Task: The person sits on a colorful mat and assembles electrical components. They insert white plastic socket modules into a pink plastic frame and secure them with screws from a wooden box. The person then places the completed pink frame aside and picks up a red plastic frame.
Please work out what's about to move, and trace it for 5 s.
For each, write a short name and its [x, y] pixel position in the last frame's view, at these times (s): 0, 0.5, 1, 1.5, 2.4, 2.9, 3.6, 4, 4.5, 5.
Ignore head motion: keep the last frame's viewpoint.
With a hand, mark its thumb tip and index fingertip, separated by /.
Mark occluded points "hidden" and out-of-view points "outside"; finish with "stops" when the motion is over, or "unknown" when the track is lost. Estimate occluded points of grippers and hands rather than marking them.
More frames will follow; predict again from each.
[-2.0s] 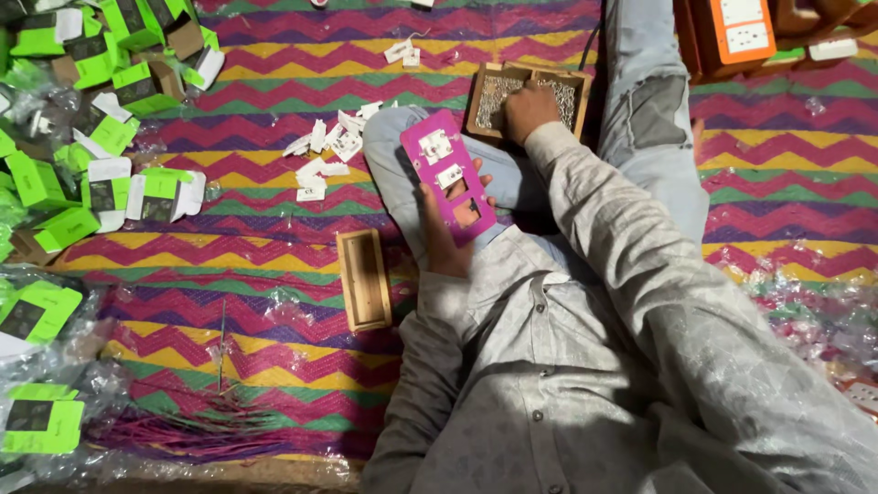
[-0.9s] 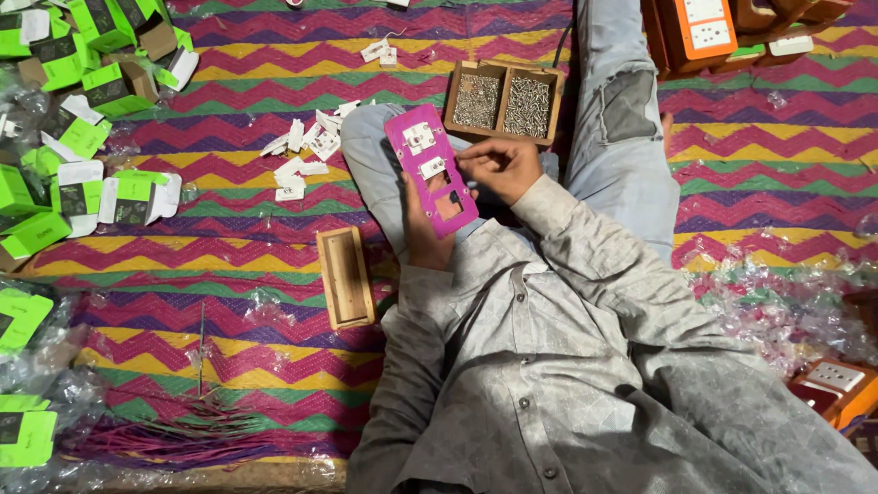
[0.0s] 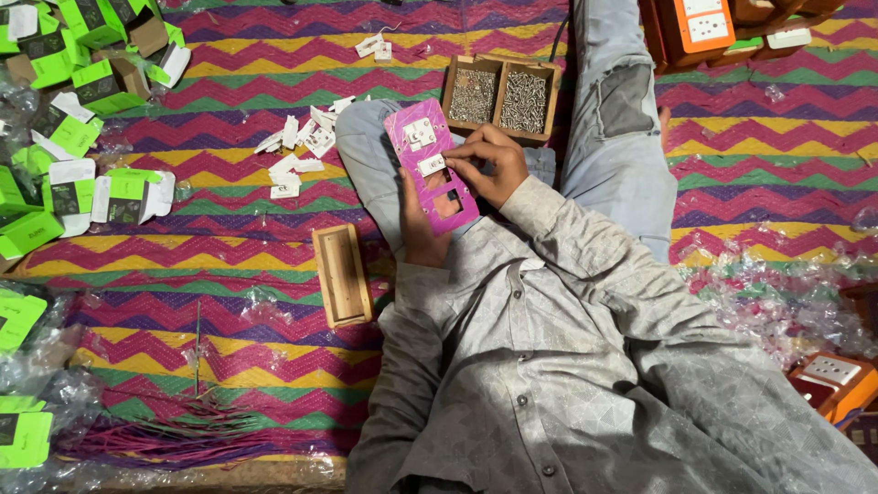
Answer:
pink plastic socket frame: [431, 166] [426, 166] [423, 167] [424, 164] [419, 170] [452, 157] [481, 158] [487, 179] [526, 164] [501, 181]
white plastic switch module: [309, 165] [309, 165] [309, 165] [309, 165] [309, 165] [309, 165] [309, 165] [309, 165] [309, 165] [277, 157]
left hand: [399, 171]/[433, 146] [393, 170]/[427, 144] [390, 172]/[422, 146] [389, 170]/[421, 145] [403, 184]/[431, 155] [403, 175]/[431, 149] [469, 181]/[447, 170] [485, 180]/[464, 179] [482, 182]/[471, 167] [459, 191]/[439, 175]
right hand: [452, 166]/[448, 152] [446, 185]/[445, 156] [445, 184]/[443, 166] [443, 184]/[450, 158] [453, 242]/[432, 181] [494, 130]/[486, 131] [506, 124]/[508, 114] [511, 110]/[521, 95] [333, 199]/[309, 170] [284, 175]/[267, 165]

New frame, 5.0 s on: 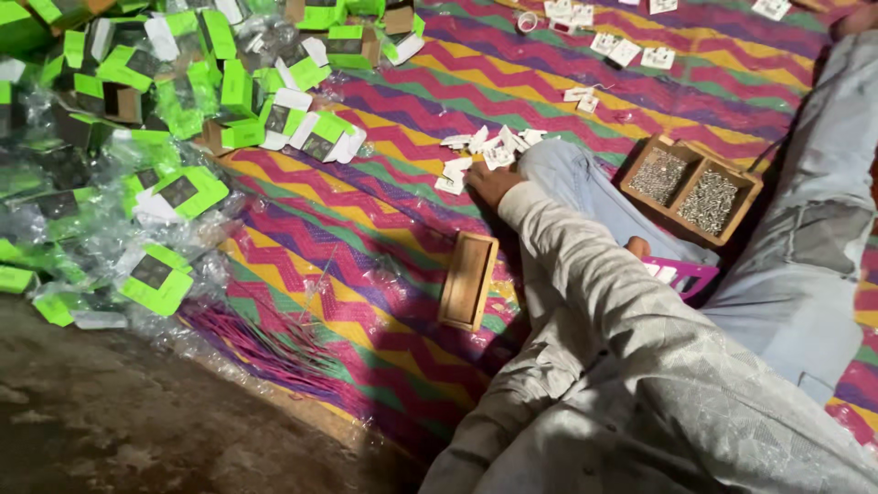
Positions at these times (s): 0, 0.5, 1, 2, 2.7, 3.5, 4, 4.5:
white plastic switch module: [462, 163] [568, 200] [719, 254] [677, 285] stops
left hand: [625, 268]/[609, 244] [647, 279]/[624, 251] [668, 277]/[633, 250] [679, 283]/[637, 258] stops
right hand: [463, 181]/[450, 167] [480, 225]/[468, 213] [725, 267]/[728, 232] [740, 209]/[742, 201] [711, 224]/[722, 220] [726, 218]/[728, 211] [721, 224]/[726, 202] [752, 199]/[754, 194]

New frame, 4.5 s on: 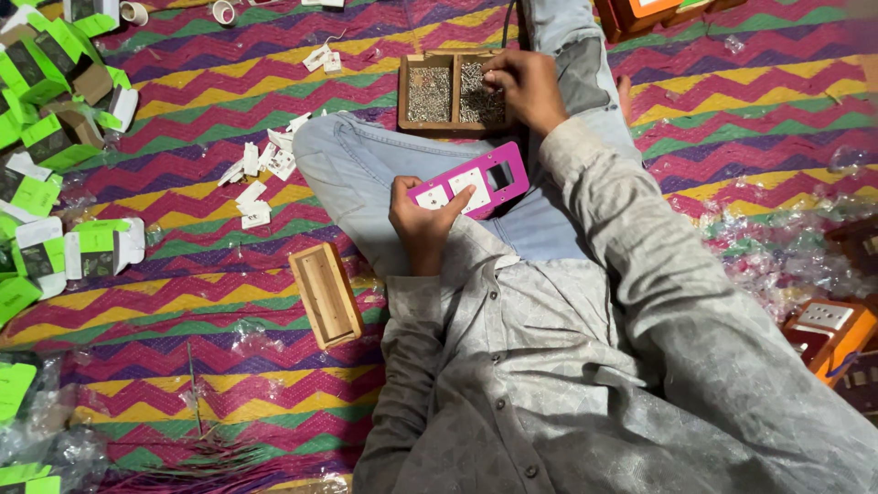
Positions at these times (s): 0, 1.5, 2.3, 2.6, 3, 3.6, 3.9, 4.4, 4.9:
pink plastic socket frame: [468, 187] [462, 190] [459, 187] [459, 186] [460, 190] [457, 181] [449, 168] [467, 157] [465, 163]
white plastic switch module: [476, 185] [472, 186] [471, 184] [471, 183] [474, 186] [472, 179] [462, 169] [473, 161] [462, 168]
left hand: [469, 186]/[425, 188] [474, 188]/[433, 189] [468, 188]/[428, 191] [468, 189]/[429, 190] [472, 192]/[432, 190] [463, 185]/[418, 188] [446, 178]/[389, 176] [490, 185]/[462, 147] [478, 189]/[443, 161]
right hand: [488, 73]/[488, 68] [486, 188]/[483, 175] [479, 183]/[484, 155] [480, 183]/[484, 159] [480, 181]/[489, 159] [475, 156]/[484, 136] [490, 133]/[485, 146] [505, 121]/[499, 143] [518, 91]/[488, 133]

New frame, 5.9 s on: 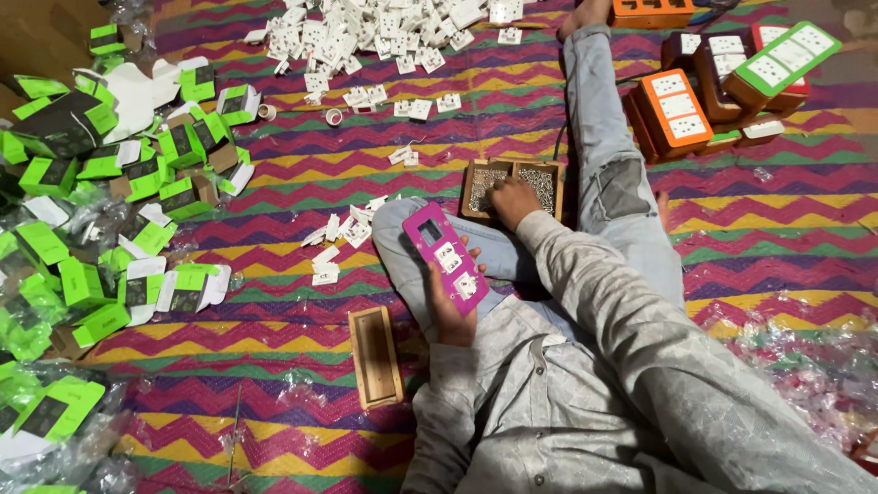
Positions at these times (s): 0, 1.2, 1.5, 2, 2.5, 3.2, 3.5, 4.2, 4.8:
pink plastic socket frame: [446, 258] [453, 257] [453, 258] [450, 257] [449, 259] [449, 259] [451, 259] [479, 267] [487, 273]
white plastic switch module: [444, 252] [452, 253] [452, 254] [447, 255] [447, 257] [448, 256] [451, 254] [480, 261] [487, 265]
left hand: [428, 261]/[446, 235] [423, 263]/[452, 244] [423, 264]/[452, 246] [415, 265]/[449, 242] [415, 267]/[448, 243] [417, 265]/[449, 242] [420, 268]/[450, 244] [473, 259]/[479, 244] [488, 266]/[488, 250]
right hand: [489, 199]/[490, 196] [472, 251]/[468, 242] [468, 253]/[470, 243] [475, 263]/[463, 243] [475, 264]/[469, 255] [476, 264]/[474, 250] [473, 273]/[480, 243] [495, 221]/[498, 224] [542, 202]/[541, 200]

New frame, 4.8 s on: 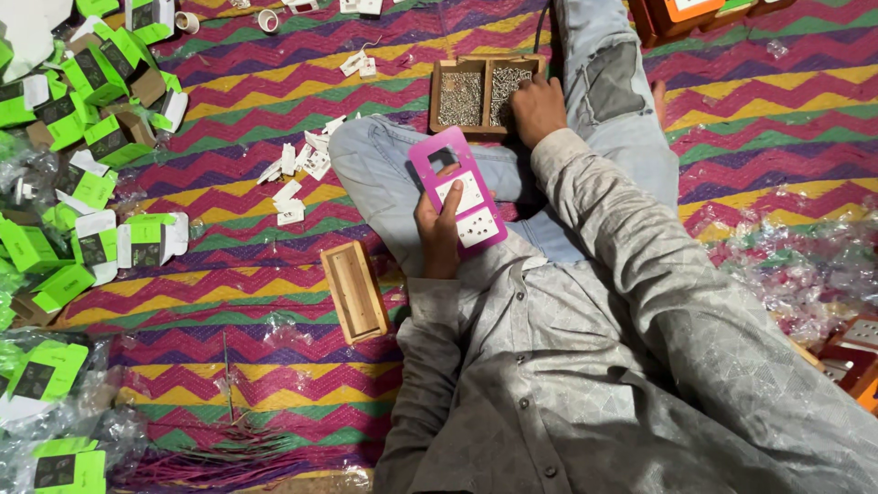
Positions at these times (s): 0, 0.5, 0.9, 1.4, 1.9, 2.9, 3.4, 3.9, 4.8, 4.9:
right hand: [519, 104]/[518, 101] [503, 86]/[503, 82] [506, 138]/[509, 131] [485, 194]/[481, 185] [486, 187]/[488, 179] [484, 186]/[480, 168] stops

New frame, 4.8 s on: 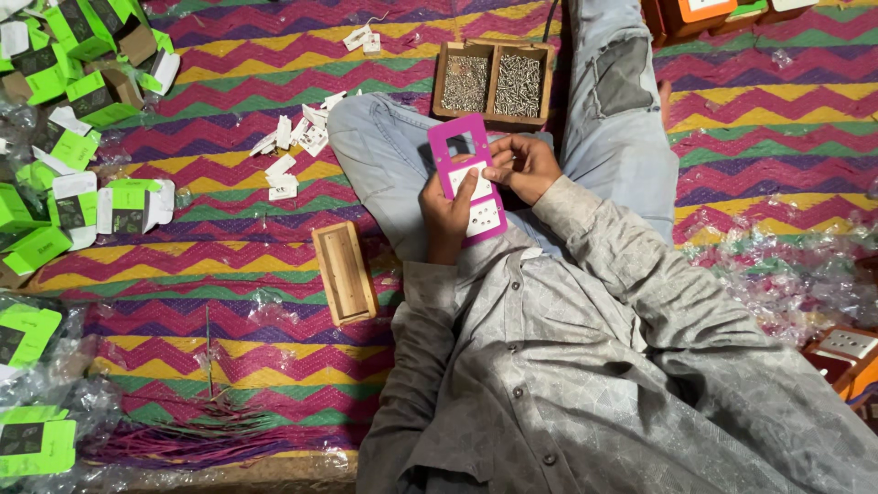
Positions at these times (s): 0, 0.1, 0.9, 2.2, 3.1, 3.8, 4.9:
pink plastic socket frame: [466, 180] [464, 177] [464, 177] [450, 159] [510, 177] [445, 147] [400, 160]
white plastic switch module: [468, 173] [466, 170] [464, 170] [439, 152] [498, 177] hidden [410, 169]
left hand: [472, 171]/[467, 159] [470, 170]/[464, 159] [467, 170]/[462, 159] [447, 168]/[391, 156] [530, 198]/[493, 151] [450, 176]/[437, 156] [375, 176]/[403, 142]
right hand: [487, 173]/[487, 154] [484, 173]/[483, 154] [486, 167]/[479, 154] [482, 165]/[479, 151] [537, 139]/[529, 140] [506, 91]/[509, 102] [446, 119]/[444, 115]

